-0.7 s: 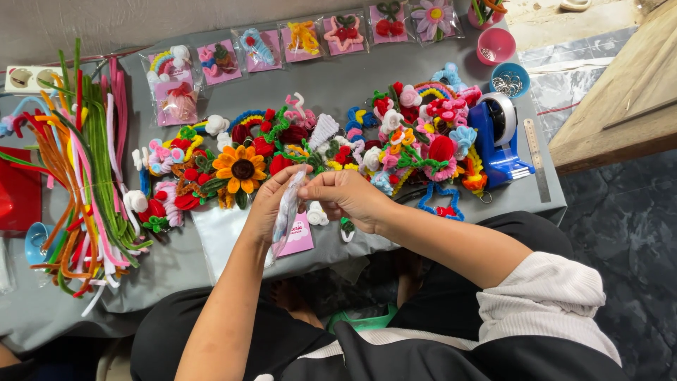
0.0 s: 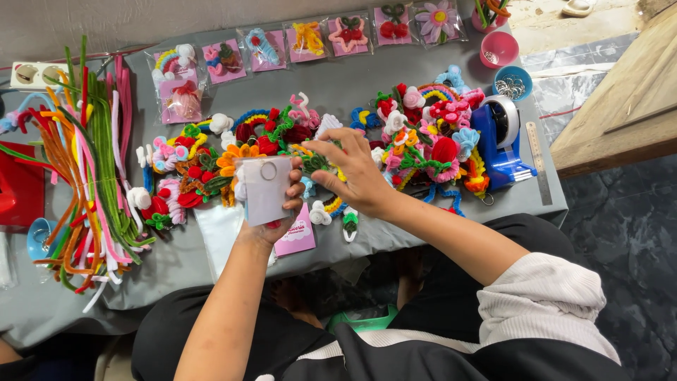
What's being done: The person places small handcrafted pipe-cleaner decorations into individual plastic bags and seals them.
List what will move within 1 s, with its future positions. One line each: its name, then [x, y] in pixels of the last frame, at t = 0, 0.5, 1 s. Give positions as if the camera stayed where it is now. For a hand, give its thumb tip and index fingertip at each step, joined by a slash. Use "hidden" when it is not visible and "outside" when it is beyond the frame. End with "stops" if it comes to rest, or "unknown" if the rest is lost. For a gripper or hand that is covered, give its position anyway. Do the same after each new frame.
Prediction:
left hand: [236, 174]/[295, 159] [248, 180]/[299, 168] [263, 177]/[299, 168]
right hand: [313, 175]/[301, 144] [308, 222]/[284, 173] [310, 226]/[287, 175]

